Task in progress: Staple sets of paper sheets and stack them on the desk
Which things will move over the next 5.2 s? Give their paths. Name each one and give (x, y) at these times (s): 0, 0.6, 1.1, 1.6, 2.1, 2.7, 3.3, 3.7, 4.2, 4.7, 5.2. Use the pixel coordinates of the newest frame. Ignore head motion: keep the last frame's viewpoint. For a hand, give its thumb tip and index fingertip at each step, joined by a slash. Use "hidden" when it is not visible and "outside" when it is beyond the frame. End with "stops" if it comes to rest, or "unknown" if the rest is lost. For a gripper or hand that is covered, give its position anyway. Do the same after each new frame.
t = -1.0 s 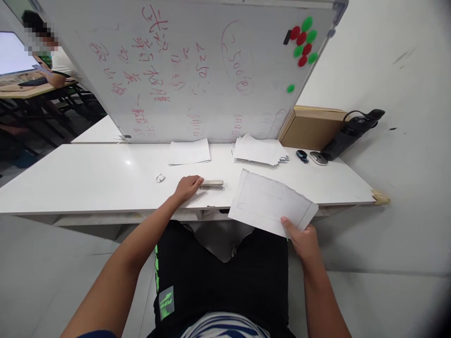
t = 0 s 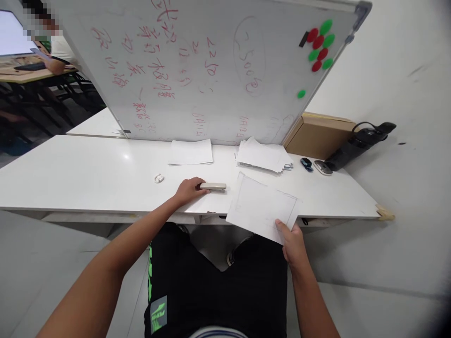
set of white paper sheets: (263, 207) (204, 147) (193, 151) stops
set of white paper sheets: hidden hidden hidden hidden (265, 153) (264, 154) (262, 153) (267, 169) (278, 200) (250, 214) (237, 230)
left hand: (209, 190)/(205, 186) (209, 188)/(204, 184) (208, 187)/(205, 176) (208, 187)/(205, 174) (208, 186)/(205, 176) (208, 186)/(205, 177) (209, 186)/(206, 179) (208, 187)/(202, 186) (205, 185)/(200, 191) (232, 199)/(239, 200) (222, 220)/(219, 217)
right hand: (278, 218)/(279, 211) (215, 148)/(217, 146) (203, 150)/(210, 138) (255, 164)/(253, 155) (261, 166)/(259, 159) (265, 169)/(260, 164) (265, 167)/(264, 160) unknown

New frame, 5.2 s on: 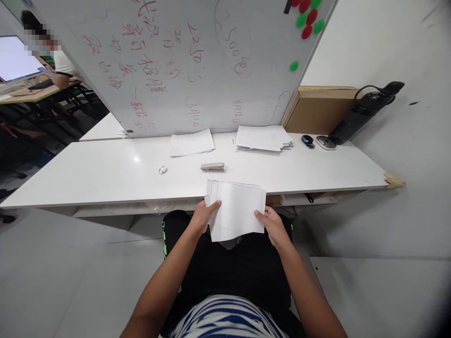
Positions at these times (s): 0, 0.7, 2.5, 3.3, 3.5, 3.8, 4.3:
set of white paper sheets: (236, 208) (243, 200) (224, 212) (235, 196) (230, 183) (224, 172) (226, 172)
left hand: (221, 200)/(220, 199) (215, 202)/(215, 200) (201, 223)/(205, 221) (217, 212)/(219, 209) (217, 192)/(214, 186) (213, 176)/(211, 174) (214, 179)/(214, 180)
right hand: (257, 211)/(259, 206) (268, 212)/(268, 207) (277, 134)/(278, 136) (257, 200)/(256, 196) (254, 185)/(257, 185) (240, 172)/(241, 167) (240, 179)/(238, 178)

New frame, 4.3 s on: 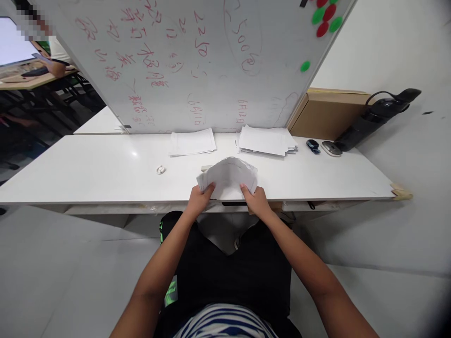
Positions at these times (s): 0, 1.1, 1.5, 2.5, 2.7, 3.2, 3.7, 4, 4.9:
beige stapler: (206, 168) (206, 168) (206, 168) (223, 169) (223, 168) (224, 169) hidden hidden hidden
set of white paper sheets: (228, 177) (229, 182) (251, 200) (248, 191) stops
left hand: (214, 184)/(214, 184) (215, 178)/(214, 176) (215, 157)/(219, 158) (230, 158)/(225, 153) (230, 158)/(225, 153) (231, 159)/(224, 154) (233, 163)/(227, 156) stops
right hand: (242, 185)/(240, 183) (246, 182)/(243, 179) (266, 205)/(264, 203) (262, 195)/(262, 194) stops

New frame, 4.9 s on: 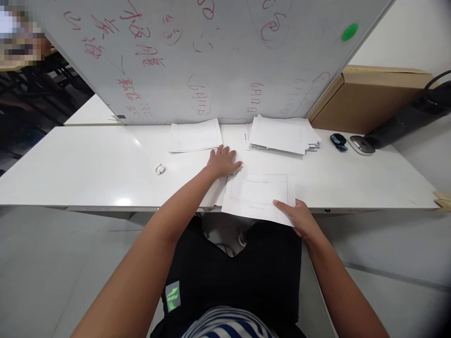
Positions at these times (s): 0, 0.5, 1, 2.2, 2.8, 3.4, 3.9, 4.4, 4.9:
set of white paper sheets: (259, 197) (259, 197) (259, 197) (258, 197) (258, 197) (279, 202) (287, 204) (272, 120) (231, 129)
right hand: (273, 200)/(276, 200) (274, 200)/(276, 200) (274, 201)/(276, 201) (274, 201)/(276, 201) (274, 201)/(276, 200) (289, 214)/(291, 212) (302, 218)/(305, 211) (281, 127)/(287, 122) unknown

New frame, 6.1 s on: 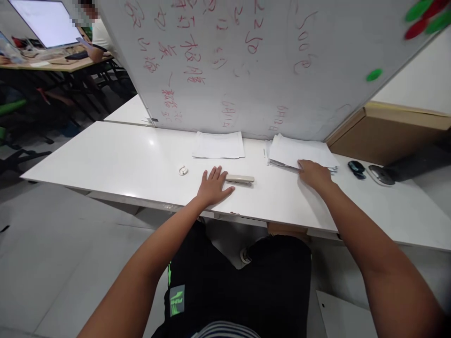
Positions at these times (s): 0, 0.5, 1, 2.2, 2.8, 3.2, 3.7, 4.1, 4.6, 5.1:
set of white paper sheets: (300, 153) (304, 151) (273, 203) (264, 204) (268, 206) (267, 206) (265, 206) (254, 208) (262, 211) (263, 212)
white printed paper sheet: hidden hidden hidden (311, 156) (303, 153) (302, 153) (298, 156) (277, 201) (264, 212) (265, 213)
left hand: (234, 188)/(228, 173) (234, 189)/(227, 173) (226, 188)/(234, 198) (244, 194)/(237, 196) (242, 195)/(232, 199) (241, 194)/(235, 198) (241, 195)/(237, 197) (240, 191)/(237, 198) (238, 187)/(235, 197) (241, 193)/(237, 196)
right hand: (301, 170)/(297, 164) (317, 163)/(315, 164) (285, 228)/(279, 228) (286, 220)/(281, 202) (316, 173)/(309, 171) (315, 168)/(312, 170) (312, 160)/(310, 159) (288, 217)/(279, 208) (276, 240)/(265, 233) (278, 237)/(280, 224)

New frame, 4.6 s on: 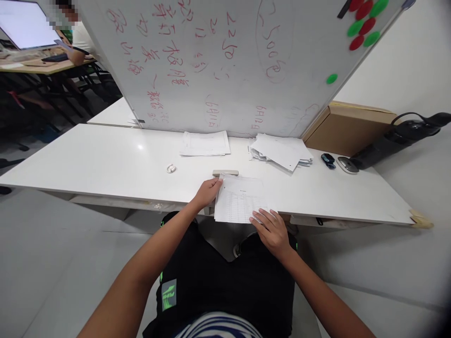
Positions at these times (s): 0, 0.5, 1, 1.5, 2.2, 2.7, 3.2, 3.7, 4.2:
beige stapler: (225, 173) (225, 173) (225, 173) (225, 173) (225, 173) (225, 173) (229, 173) (223, 182) (230, 182)
set of white paper sheets: (244, 200) (245, 200) (263, 183) (241, 185) (247, 188) (268, 215) (268, 224) (253, 222) (249, 221)
left hand: (222, 180)/(221, 190) (225, 185)/(222, 189) (228, 181)/(228, 178) (224, 186)/(222, 180) (232, 187)/(231, 185) (234, 182)/(233, 185) (233, 181)/(231, 177) (232, 190)/(232, 185) (244, 174)/(236, 181)
right hand: (258, 226)/(248, 220) (260, 223)/(260, 210) (276, 192)/(287, 175) (256, 192)/(256, 184) (257, 195)/(257, 187) (283, 226)/(281, 222) (286, 236)/(282, 230) (270, 230)/(267, 224) (266, 229)/(262, 224)

